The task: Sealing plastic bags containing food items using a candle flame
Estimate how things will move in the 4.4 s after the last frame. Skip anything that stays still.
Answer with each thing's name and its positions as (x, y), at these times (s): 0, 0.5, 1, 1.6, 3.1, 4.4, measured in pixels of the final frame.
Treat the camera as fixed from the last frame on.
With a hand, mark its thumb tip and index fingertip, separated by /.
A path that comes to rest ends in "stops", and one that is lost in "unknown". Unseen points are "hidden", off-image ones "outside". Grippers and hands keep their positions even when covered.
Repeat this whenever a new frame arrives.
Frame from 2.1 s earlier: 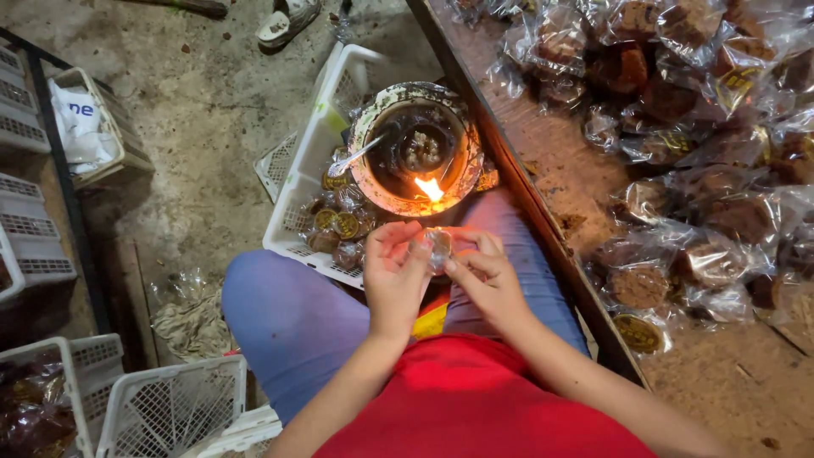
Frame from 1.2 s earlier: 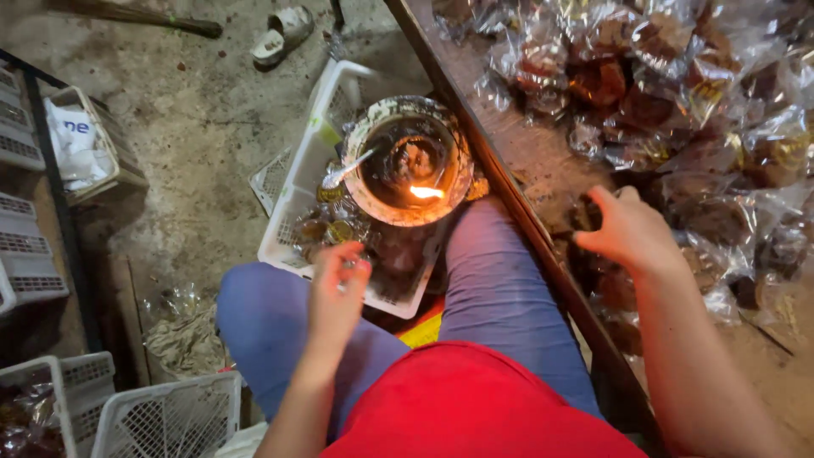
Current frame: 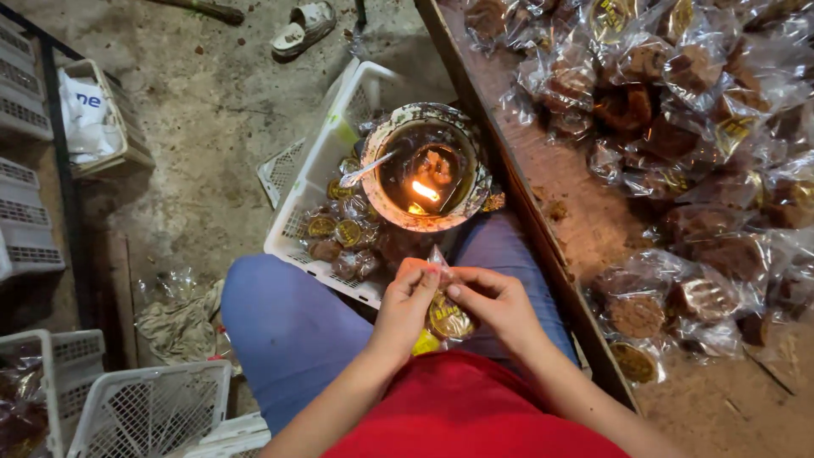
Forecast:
bagged brown sugar cake with gold label: (446, 313) (443, 238) (459, 257) hidden hidden hidden
bagged brown sugar cake with gold label: (635, 313) (635, 313) (635, 313) (642, 303) (449, 315) (462, 286)
left hand: (437, 269)/(451, 279) (445, 257)/(426, 231) (453, 287)/(476, 285) (388, 291)/(370, 251) (420, 259)/(420, 249) (460, 293)/(475, 286)
right hand: (447, 294)/(447, 277) (447, 214)/(448, 215) (466, 242)/(491, 242) (616, 311)/(645, 297) (437, 329)/(439, 301) (467, 251)/(473, 240)

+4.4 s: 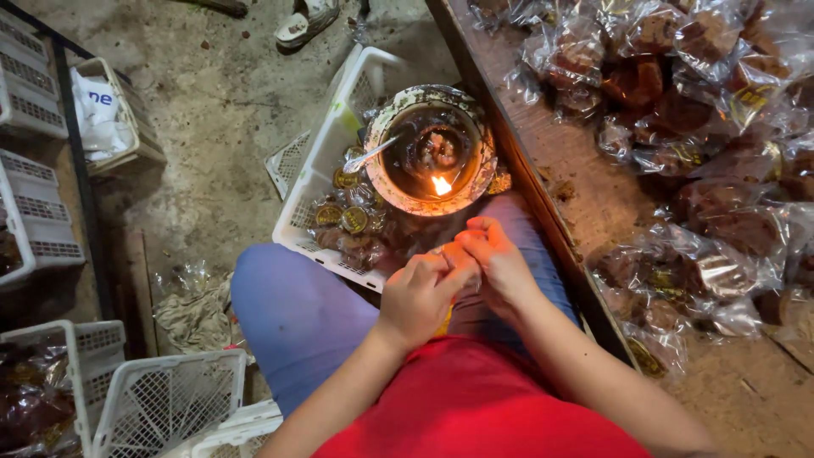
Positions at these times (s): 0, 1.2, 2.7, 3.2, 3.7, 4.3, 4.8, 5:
bagged brown sugar cake with gold label: (621, 268) (457, 283) (426, 261) (451, 241) (435, 258) (355, 226) hidden hidden
bagged brown sugar cake with gold label: (720, 274) (720, 274) (720, 274) (720, 274) (720, 274) (676, 247) (605, 267) (597, 251)
left hand: (456, 277)/(470, 270) (440, 263)/(442, 259) (427, 238)/(423, 242) (356, 232)/(352, 234) (434, 253)/(434, 248) (348, 257)/(336, 240) (468, 278)/(477, 261) (456, 278)/(466, 264)
right hand: (463, 235)/(470, 224) (445, 293)/(446, 261) (426, 260)/(427, 242) (455, 231)/(453, 232) (440, 253)/(438, 252) (653, 252)/(690, 234) (614, 234)/(616, 219) (593, 239)/(598, 202)

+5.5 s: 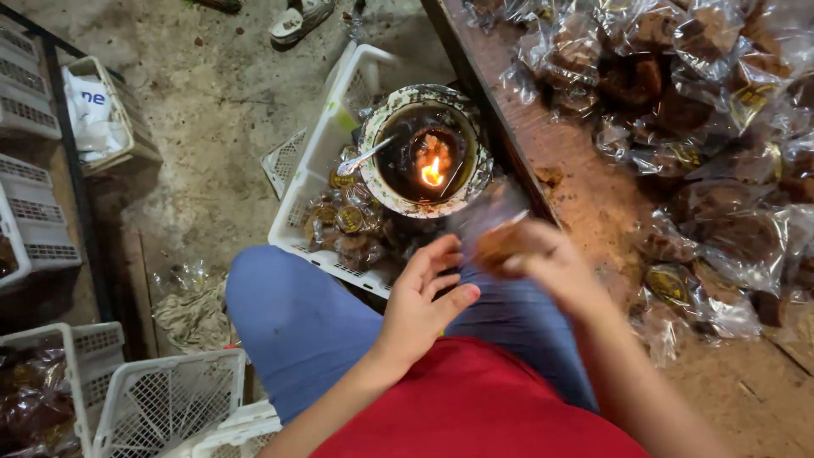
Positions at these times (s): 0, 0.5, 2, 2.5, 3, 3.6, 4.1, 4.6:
bagged brown sugar cake with gold label: (499, 239) (457, 280) (431, 245) hidden hidden hidden hidden hidden
bagged brown sugar cake with gold label: hidden hidden hidden hidden (466, 271) (445, 251) (433, 254) hidden
left hand: (482, 292)/(459, 243) (398, 253)/(413, 239) (434, 245)/(413, 244) (330, 260)/(313, 244) (464, 278)/(467, 261) (400, 233)/(402, 228) (433, 250)/(424, 236) (373, 256)/(370, 240)
right hand: (504, 262)/(493, 239) (468, 297)/(470, 233) (436, 253)/(436, 258) (638, 181)/(643, 166) (461, 288)/(466, 284) (445, 234)/(449, 243) (436, 247)/(437, 250) (600, 195)/(587, 209)

